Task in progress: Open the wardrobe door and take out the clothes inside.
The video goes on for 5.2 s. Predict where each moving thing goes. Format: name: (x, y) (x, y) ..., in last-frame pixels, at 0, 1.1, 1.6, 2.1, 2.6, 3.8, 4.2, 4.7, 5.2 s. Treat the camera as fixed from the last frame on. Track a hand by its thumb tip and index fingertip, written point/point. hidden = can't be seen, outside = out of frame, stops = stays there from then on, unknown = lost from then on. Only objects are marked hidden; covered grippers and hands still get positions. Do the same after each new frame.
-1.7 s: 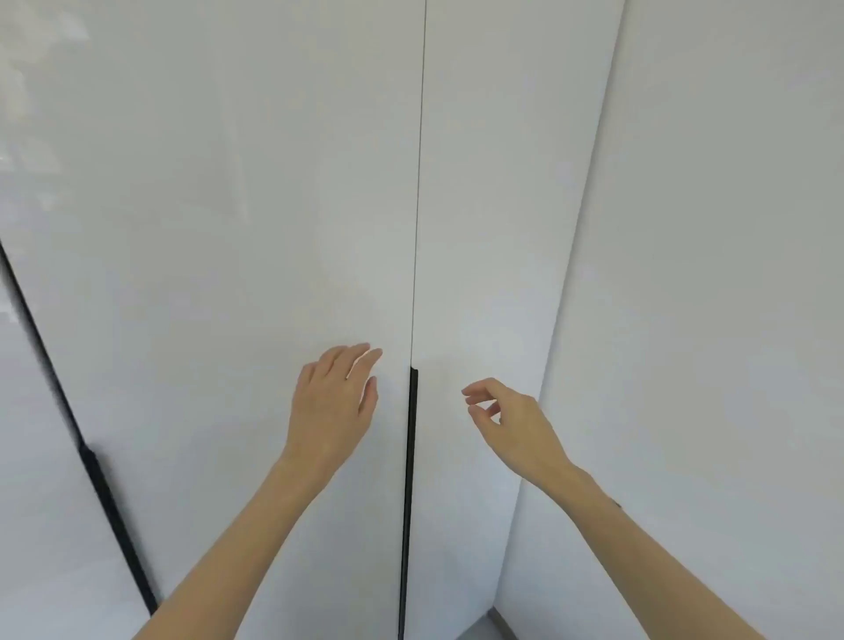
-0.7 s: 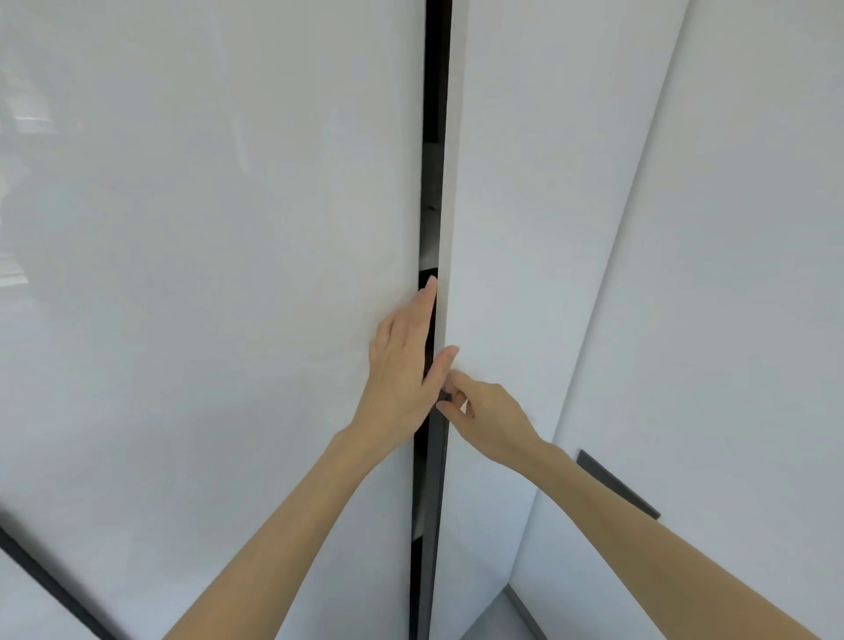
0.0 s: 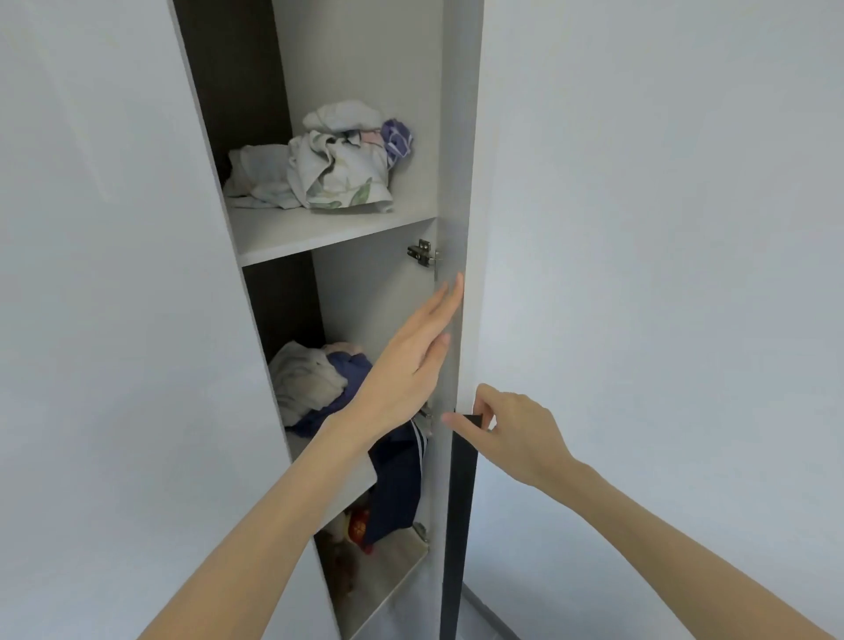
white wardrobe door with black handle: (459, 303) (567, 249) (551, 14) stops
large grey floral cloth: (323, 165) (323, 165) (323, 165) (323, 165) (336, 143) (344, 125) (337, 38) (361, 80) (364, 123)
left hand: (444, 334)/(459, 279) (571, 297)/(612, 252) (407, 240)/(409, 209) (345, 195)/(338, 174) (335, 174)/(311, 127) (300, 96)/(303, 92) outside outside (354, 127)/(341, 43)
right hand: (448, 412)/(488, 421) (652, 296)/(685, 298) (533, 249)/(523, 241) (372, 168)/(370, 147) (363, 84)/(362, 89) (384, 85)/(373, 68) outside outside (389, 46)/outside

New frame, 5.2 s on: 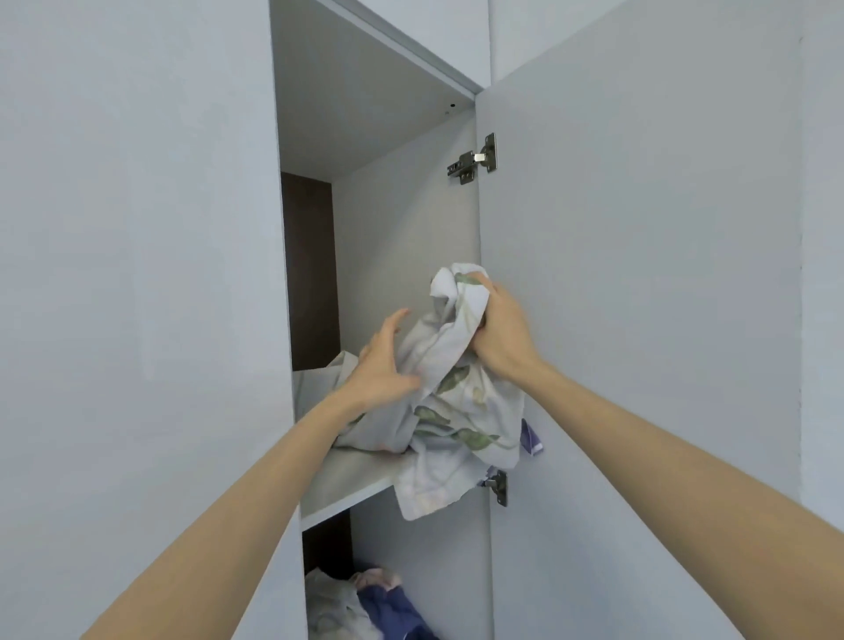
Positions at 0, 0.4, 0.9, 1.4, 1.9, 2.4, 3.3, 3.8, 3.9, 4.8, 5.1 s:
large grey floral cloth: (442, 389) (450, 406) (443, 317) (644, 402) outside hidden hidden hidden hidden hidden hidden
blue plaid towel: (530, 438) (530, 438) (530, 438) (530, 438) (530, 438) (530, 438) (530, 438) (530, 438) (530, 438) (417, 390) (422, 368)
left hand: (424, 381)/(411, 313) (405, 392)/(399, 386) (400, 268)/(408, 241) (586, 306)/(607, 278) outside unknown
right hand: (458, 319)/(452, 282) (481, 347)/(482, 322) (467, 281)/(472, 270) (689, 327)/(683, 299) outside unknown

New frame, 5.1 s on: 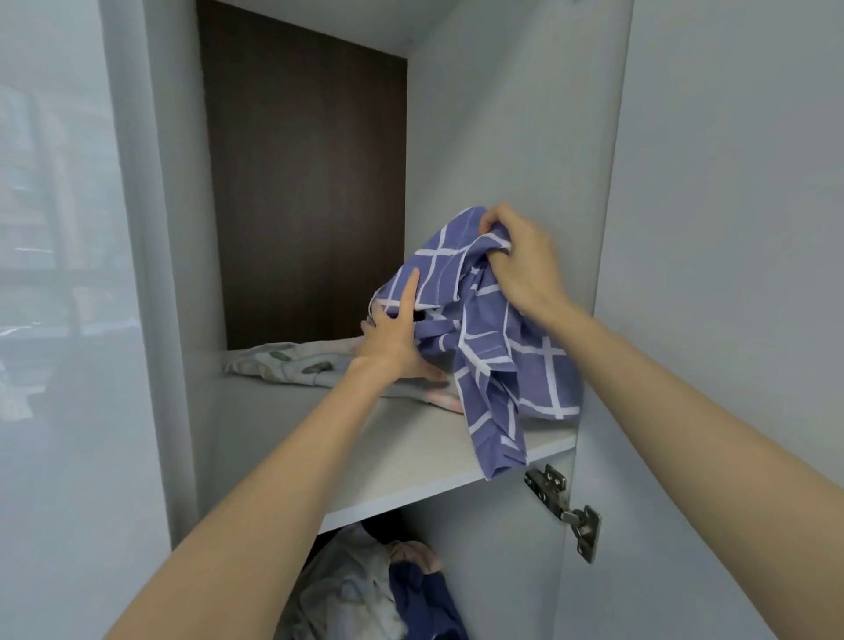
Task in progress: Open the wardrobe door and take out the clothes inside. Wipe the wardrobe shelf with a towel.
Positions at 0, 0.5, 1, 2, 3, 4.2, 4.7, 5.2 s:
blue plaid towel: (475, 323) (483, 371) (496, 320) (499, 248) hidden hidden hidden hidden
grey floral cloth: (310, 363) (310, 363) (388, 369) (422, 265) hidden hidden hidden hidden
left hand: (446, 371)/(413, 272) (441, 298)/(472, 273) (431, 402)/(403, 343) (435, 179)/(418, 167) unknown
right hand: (503, 256)/(482, 239) (463, 340)/(462, 294) (531, 277)/(522, 265) (529, 201)/(524, 133) unknown

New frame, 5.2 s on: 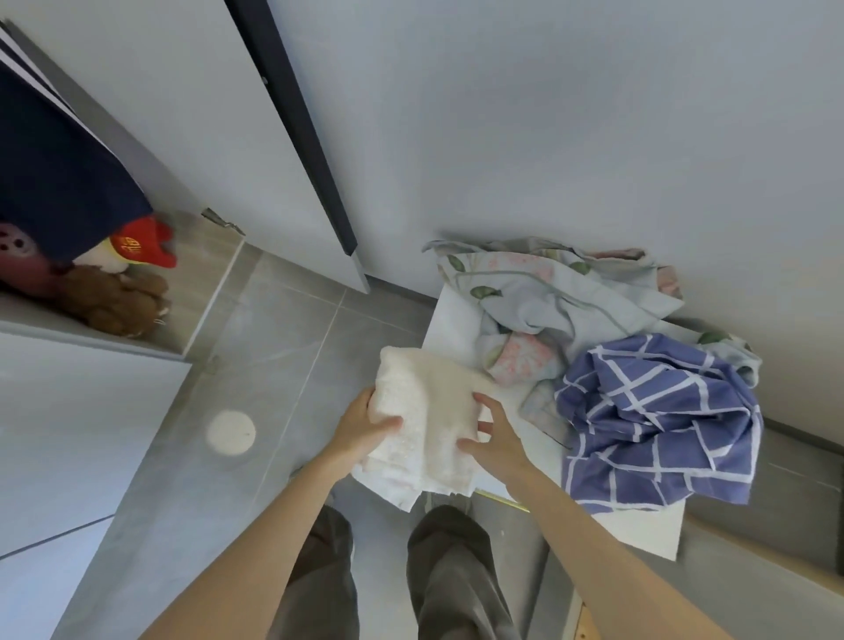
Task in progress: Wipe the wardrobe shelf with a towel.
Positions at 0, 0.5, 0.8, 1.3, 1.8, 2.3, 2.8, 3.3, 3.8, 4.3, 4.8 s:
cream white towel: (422, 422) (108, 338) hidden hidden hidden hidden hidden hidden hidden hidden hidden
left hand: (403, 420)/(386, 389) (128, 316)/(87, 248) unknown
right hand: (457, 442)/(468, 395) (194, 331)/(196, 245) unknown

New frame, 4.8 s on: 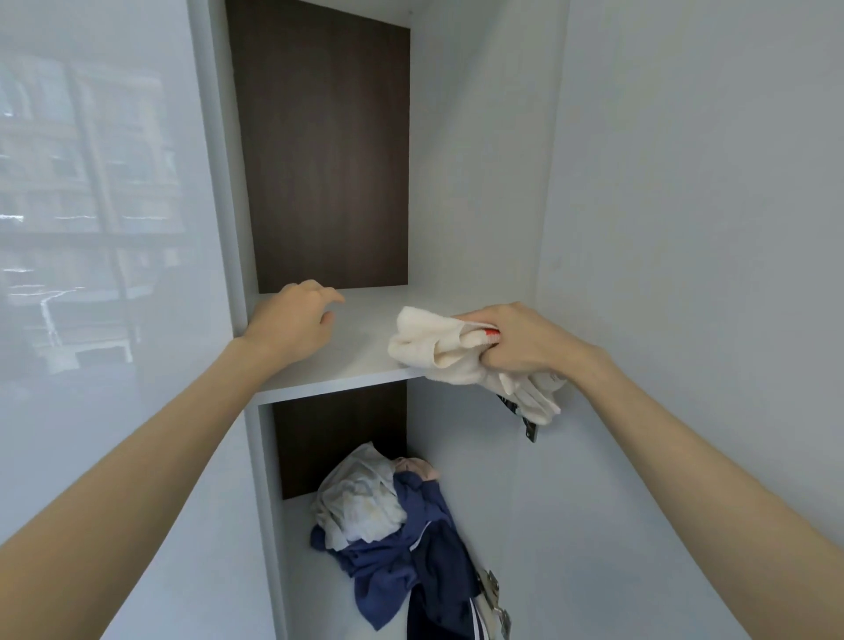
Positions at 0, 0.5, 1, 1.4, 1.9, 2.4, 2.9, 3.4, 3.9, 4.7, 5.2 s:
cream white towel: (455, 350) (404, 259) (319, 270) (279, 280) (281, 286) (360, 323) (327, 369) (396, 294) (347, 338) (457, 307) (356, 338)
left hand: (328, 305)/(343, 292) (333, 303)/(341, 282) (336, 294)/(332, 293) (324, 302)/(316, 292) (329, 290)/(325, 274) (299, 315)/(314, 293) (153, 303)/(175, 239) (194, 280)/(210, 215) (201, 282)/(208, 215) (226, 303)/(222, 234) (226, 304)/(226, 238)
right hand: (496, 351)/(439, 339) (432, 271)/(401, 239) (334, 273)/(319, 254) (297, 284)/(287, 276) (304, 292)/(297, 294) (316, 317)/(314, 314) (366, 364)/(339, 364) (426, 292)/(391, 267) (368, 343)/(357, 345) (466, 314)/(462, 288) (368, 342)/(342, 322)

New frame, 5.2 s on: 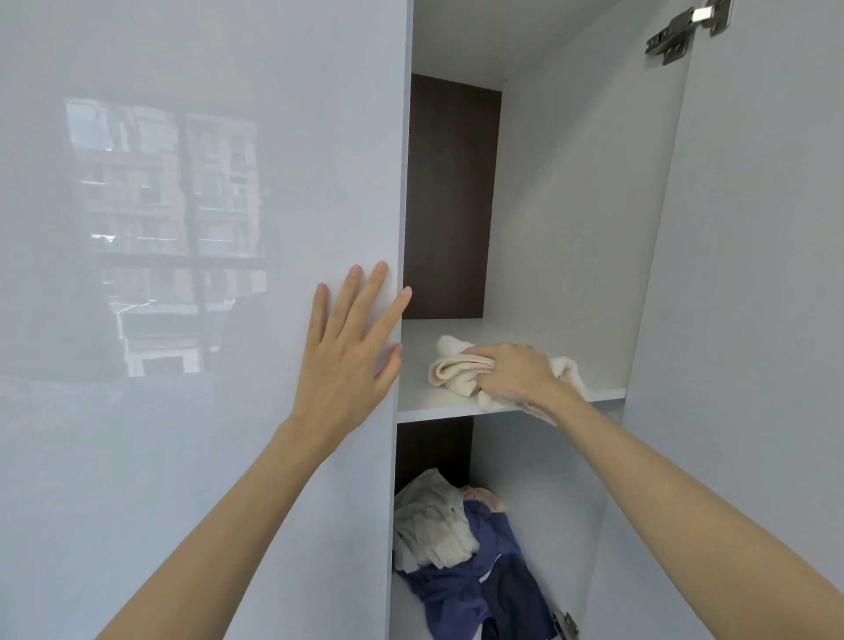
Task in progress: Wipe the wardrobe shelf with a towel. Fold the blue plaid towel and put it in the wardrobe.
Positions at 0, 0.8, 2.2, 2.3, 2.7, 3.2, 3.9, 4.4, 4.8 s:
cream white towel: (468, 369) (569, 533) hidden hidden hidden hidden hidden hidden hidden
left hand: (395, 338)/(401, 284) (447, 521)/(471, 423) unknown
right hand: (485, 375)/(457, 354) (574, 548)/(565, 519) unknown

